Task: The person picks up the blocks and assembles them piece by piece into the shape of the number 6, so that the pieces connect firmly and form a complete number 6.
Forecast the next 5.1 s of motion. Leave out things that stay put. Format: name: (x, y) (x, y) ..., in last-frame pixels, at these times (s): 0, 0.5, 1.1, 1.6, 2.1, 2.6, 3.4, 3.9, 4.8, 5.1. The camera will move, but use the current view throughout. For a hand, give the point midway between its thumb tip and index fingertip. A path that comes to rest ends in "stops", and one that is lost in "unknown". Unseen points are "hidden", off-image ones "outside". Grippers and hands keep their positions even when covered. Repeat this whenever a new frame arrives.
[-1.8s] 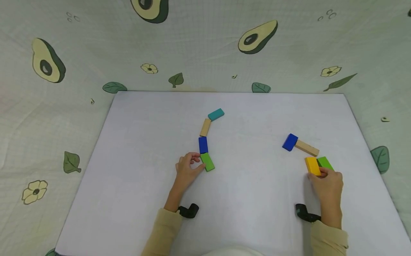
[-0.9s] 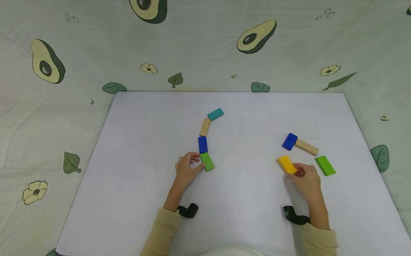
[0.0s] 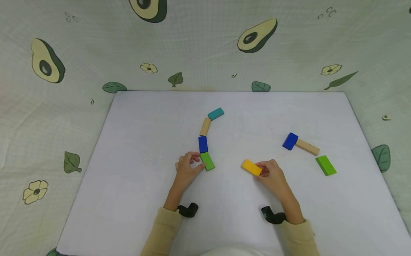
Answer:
yellow block: (252, 168) (239, 169) (230, 169) (225, 169) stops
right hand: (260, 173) (247, 174) (237, 173) (232, 172) (232, 171) (231, 172) (231, 172) (233, 171) (290, 151) (308, 147)

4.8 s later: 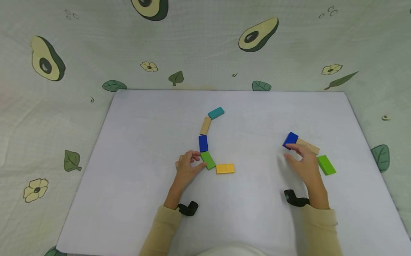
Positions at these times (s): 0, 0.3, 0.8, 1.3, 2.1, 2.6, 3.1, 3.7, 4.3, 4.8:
plain wooden block: (308, 146) (308, 146) (307, 146) (307, 146) (300, 149) (282, 155) (265, 159) (258, 161) (249, 160) (244, 161)
right hand: (290, 150) (308, 146) (315, 147) (313, 148) (307, 152) (288, 157) (271, 158) (262, 156) (254, 156) (249, 157)

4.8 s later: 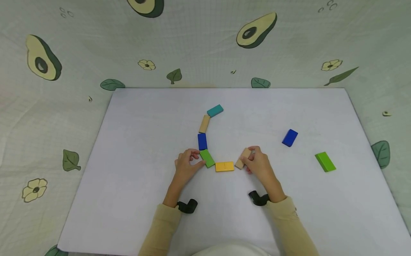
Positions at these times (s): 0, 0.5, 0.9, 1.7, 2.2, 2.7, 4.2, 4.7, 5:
right hand: (248, 154) (246, 155) (246, 155) (247, 155) (246, 155) (245, 154) (297, 138) stops

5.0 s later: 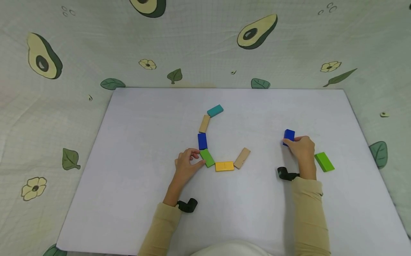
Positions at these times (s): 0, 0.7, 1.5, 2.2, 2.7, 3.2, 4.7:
blue block: (288, 138) (274, 139) (248, 138) (240, 139) stops
right hand: (294, 140) (281, 141) (253, 140) (246, 139) (246, 139) (245, 140) (288, 142)

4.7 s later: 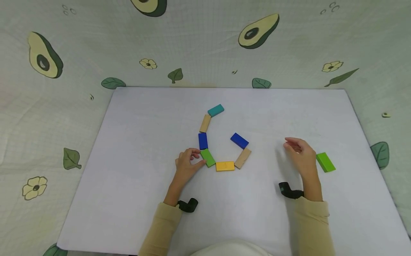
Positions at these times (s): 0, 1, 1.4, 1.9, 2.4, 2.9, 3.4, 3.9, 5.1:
green block: (326, 162) (325, 162) (325, 162) (310, 152) (278, 141) (256, 135) (237, 131) (225, 132) (214, 134)
right hand: (289, 142) (335, 164) (332, 166) (316, 156) (285, 144) (261, 137) (241, 132) (229, 132) (217, 133)

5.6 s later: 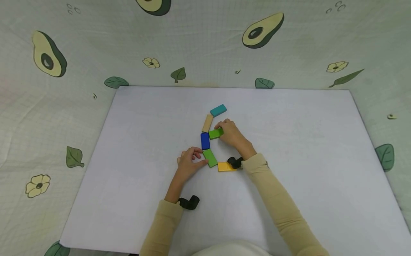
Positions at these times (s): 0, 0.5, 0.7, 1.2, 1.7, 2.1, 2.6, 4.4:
blue block: (242, 142) (242, 142) (242, 142) (242, 141) (242, 140) (241, 140) (236, 137) (235, 137)
right hand: (220, 132) (233, 127) (239, 129) (247, 140) (247, 143) (245, 142) (241, 139) (253, 153)

